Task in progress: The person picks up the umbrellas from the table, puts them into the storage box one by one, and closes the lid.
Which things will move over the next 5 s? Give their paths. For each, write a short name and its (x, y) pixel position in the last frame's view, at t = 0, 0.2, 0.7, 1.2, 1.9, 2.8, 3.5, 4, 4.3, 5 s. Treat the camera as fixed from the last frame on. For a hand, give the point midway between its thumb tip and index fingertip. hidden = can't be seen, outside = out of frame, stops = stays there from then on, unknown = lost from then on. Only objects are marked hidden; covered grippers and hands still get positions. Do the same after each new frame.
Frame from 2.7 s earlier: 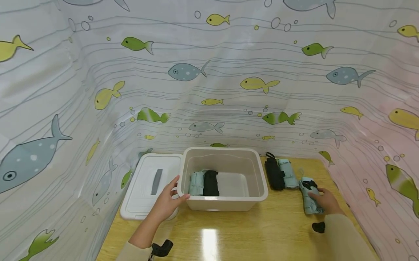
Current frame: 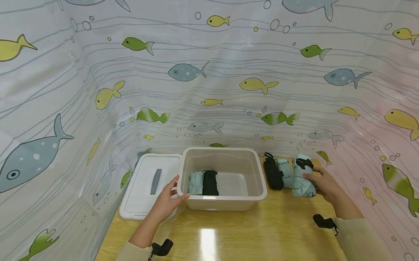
light blue folded umbrella with black patch: (303, 176) (299, 174) (283, 169) (263, 167) (237, 171) (229, 181) (225, 183) (223, 182) stops
right hand: (304, 172) (299, 168) (283, 162) (260, 160) (233, 167) (224, 178) (222, 180) (221, 185) (222, 185) (220, 182)

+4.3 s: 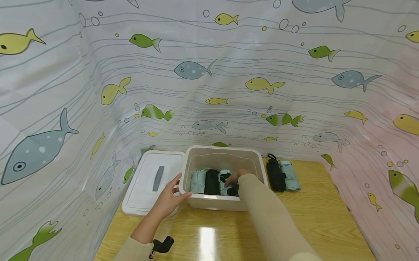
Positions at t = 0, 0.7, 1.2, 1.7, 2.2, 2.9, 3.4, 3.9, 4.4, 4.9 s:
right hand: (224, 185) (223, 182) (223, 182) (225, 177) (226, 167) (241, 167) (259, 169) (277, 174) (289, 176) (297, 180)

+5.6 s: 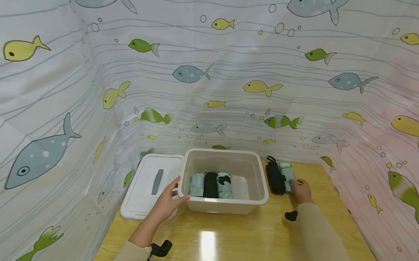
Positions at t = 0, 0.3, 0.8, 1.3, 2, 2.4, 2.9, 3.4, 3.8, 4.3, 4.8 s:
light blue folded umbrella: (288, 177) (287, 178) (289, 181) (290, 184) (291, 189) (293, 192) (297, 189) (300, 184) (294, 178) (286, 174) (271, 170)
right hand: (292, 180) (292, 181) (291, 184) (293, 187) (293, 191) (291, 195) (297, 192) (302, 186) (297, 179) (288, 173) (273, 168)

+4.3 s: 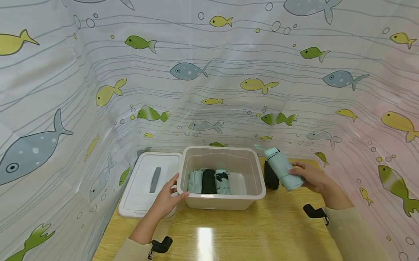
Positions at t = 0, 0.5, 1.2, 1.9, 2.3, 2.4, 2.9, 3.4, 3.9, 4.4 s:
light blue folded umbrella: (283, 169) (270, 166) (247, 168) (240, 174) (237, 179) (237, 180) (236, 181) stops
right hand: (285, 169) (270, 164) (247, 165) (239, 171) (236, 177) (235, 180) (232, 184) (226, 181) (225, 179) (226, 177)

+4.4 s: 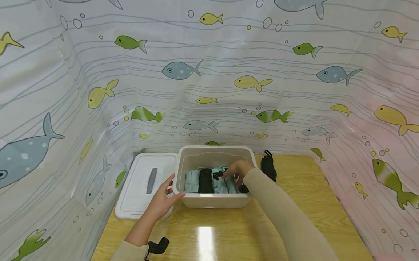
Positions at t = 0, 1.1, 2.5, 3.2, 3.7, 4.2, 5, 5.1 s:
right hand: (222, 176) (231, 172) (266, 169) (271, 167) (271, 167) (268, 169) (268, 174) (268, 174)

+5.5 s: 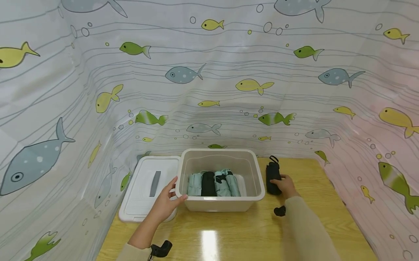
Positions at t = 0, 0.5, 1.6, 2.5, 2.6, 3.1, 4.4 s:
black folded umbrella: (273, 178) (277, 181) (282, 183) (280, 170) (278, 170) (269, 168) (245, 174)
right hand: (273, 179) (277, 182) (281, 186) (279, 168) (278, 168) (266, 164) (236, 170)

